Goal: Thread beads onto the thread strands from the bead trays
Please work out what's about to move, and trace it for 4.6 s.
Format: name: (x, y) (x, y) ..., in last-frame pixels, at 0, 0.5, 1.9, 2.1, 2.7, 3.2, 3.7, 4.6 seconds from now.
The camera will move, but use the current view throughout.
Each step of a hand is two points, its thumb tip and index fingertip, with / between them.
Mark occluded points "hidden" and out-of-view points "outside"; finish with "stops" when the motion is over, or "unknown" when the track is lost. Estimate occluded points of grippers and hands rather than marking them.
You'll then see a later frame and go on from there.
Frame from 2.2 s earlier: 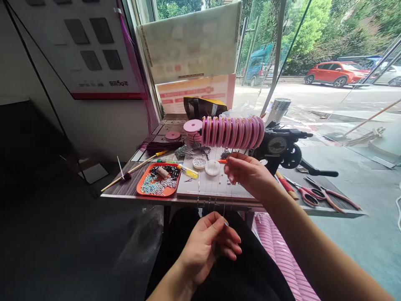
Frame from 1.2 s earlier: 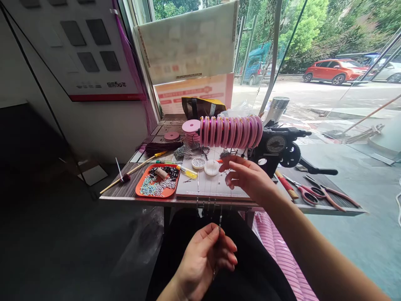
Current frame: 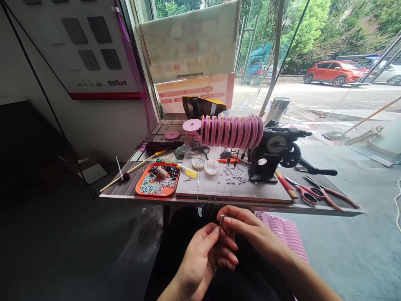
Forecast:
thin beaded thread strand: (222, 214) (222, 201) (223, 205) (222, 205) hidden hidden (219, 196) (219, 196)
thin beaded thread strand: (229, 160) (229, 160) (229, 160) (229, 160) (230, 154) (233, 159) (232, 185) (226, 203)
left hand: (222, 225)/(227, 235) (221, 220)/(221, 232) (226, 208)/(230, 217) (227, 207)/(230, 217) (224, 196)/(223, 187) (234, 166)/(235, 162) (235, 198)/(236, 212) (224, 236)/(229, 236)
right hand: (223, 218)/(219, 222) (230, 159)/(227, 158) (221, 203)/(224, 211) (221, 203)/(224, 211) (230, 152)/(225, 155) (230, 150)/(230, 157) (235, 151)/(234, 158) (235, 153)/(237, 159)

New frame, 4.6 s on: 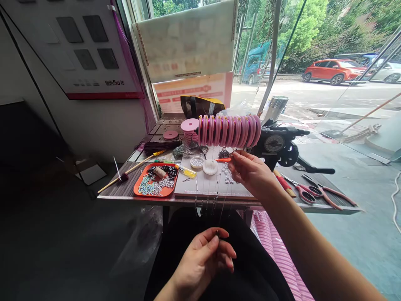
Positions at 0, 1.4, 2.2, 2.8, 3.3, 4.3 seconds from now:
thin beaded thread strand: (224, 203) (230, 166) (225, 204) (223, 206) (223, 206) (233, 165)
left hand: (222, 236)/(227, 236) (232, 160)/(233, 173) (225, 215)/(226, 224) (222, 221)/(225, 232) (221, 224)/(226, 234) (239, 152)/(239, 158)

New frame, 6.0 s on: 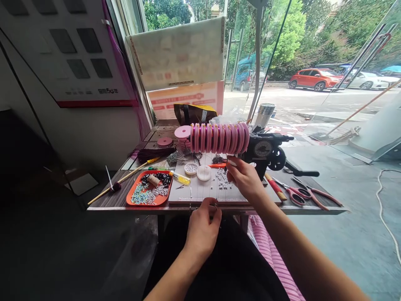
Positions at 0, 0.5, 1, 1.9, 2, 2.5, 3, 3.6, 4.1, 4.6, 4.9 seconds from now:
thin beaded thread strand: (226, 166) (232, 172) (225, 196) (226, 213) (225, 213) (229, 207) (231, 169) (223, 208) (224, 210) stops
left hand: (221, 209)/(221, 204) (234, 178)/(234, 172) (230, 207)/(233, 221) (226, 246)/(228, 237) (227, 251)/(228, 237) (233, 252)/(236, 234) (238, 160)/(240, 169) (226, 216)/(228, 227) (225, 223)/(229, 231) (225, 229)/(229, 236) (224, 232)/(228, 239)
right hand: (226, 164)/(223, 161) (232, 158)/(232, 165) (231, 163)/(229, 167) (232, 164)/(233, 166) (233, 163)/(233, 166) (232, 156)/(231, 160) (231, 157)/(233, 163) stops

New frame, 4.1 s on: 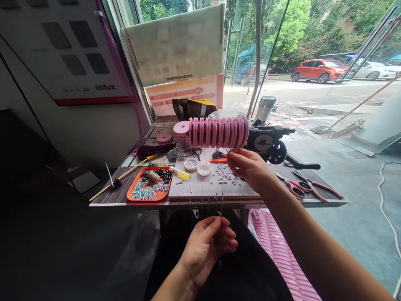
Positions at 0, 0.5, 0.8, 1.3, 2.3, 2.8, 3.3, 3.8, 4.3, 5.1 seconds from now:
thin beaded thread strand: (222, 204) (222, 206) (222, 205) (222, 206) (228, 164) (223, 197) (223, 202) (222, 204) (222, 202) (222, 208)
left hand: (224, 216)/(228, 224) (223, 222)/(227, 229) (223, 225)/(227, 231) (220, 227)/(226, 230) (237, 156)/(237, 158) (227, 205)/(228, 211) (227, 210)/(230, 212) (223, 209)/(230, 211) (227, 206)/(232, 208) (224, 224)/(227, 225)
right hand: (228, 153)/(231, 159) (229, 153)/(232, 159) (228, 152)/(231, 158) (229, 153)/(231, 158) (230, 152)/(231, 157) (225, 175)/(228, 182) (224, 201)/(224, 211) (224, 202)/(223, 206) (224, 201)/(224, 206) (221, 220)/(221, 223)

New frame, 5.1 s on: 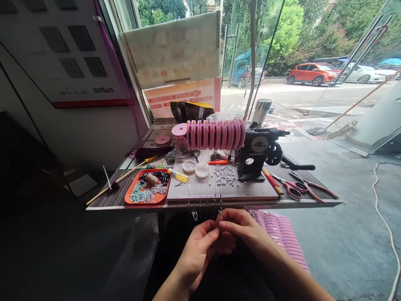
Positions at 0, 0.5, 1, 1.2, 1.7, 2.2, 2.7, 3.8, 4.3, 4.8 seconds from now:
thin beaded thread strand: (221, 210) (220, 210) (221, 196) stops
thin beaded thread strand: (230, 159) (230, 159) (230, 159) (230, 156) (235, 159) (231, 188) (228, 200) (230, 199) stops
left hand: (222, 226)/(226, 227) (223, 230)/(225, 230) (228, 218)/(227, 218) (233, 221)/(231, 211) (244, 161)/(249, 163) (233, 200)/(237, 210) (231, 210)/(238, 217) (237, 215)/(242, 228) stops
right hand: (219, 222)/(219, 225) (219, 223)/(220, 228) (236, 165)/(233, 161) (229, 154)/(226, 155) (236, 156)/(236, 161) (231, 157)/(229, 161) (225, 205)/(224, 206) (229, 201)/(230, 209) (230, 208)/(229, 212) (232, 210)/(231, 214)

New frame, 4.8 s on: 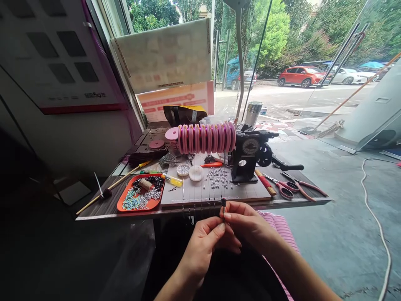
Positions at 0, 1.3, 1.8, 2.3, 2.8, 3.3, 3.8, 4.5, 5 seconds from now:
thin beaded thread strand: (223, 205) (223, 165) (222, 184) (221, 186) (221, 187) (220, 186) (223, 180) (221, 183) (221, 184)
left hand: (229, 222)/(236, 233) (228, 160)/(224, 164) (229, 182)/(225, 188) (223, 192)/(228, 194) (226, 190)/(222, 198) (225, 189)/(224, 193) (226, 190)/(222, 196) (223, 194)/(223, 199) (222, 194)/(222, 198)
right hand: (224, 215)/(225, 219) (225, 151)/(225, 159) (221, 152)/(226, 161) (221, 181)/(220, 184) (220, 178)/(223, 187) (220, 183)/(222, 189) (225, 152)/(222, 153) stops

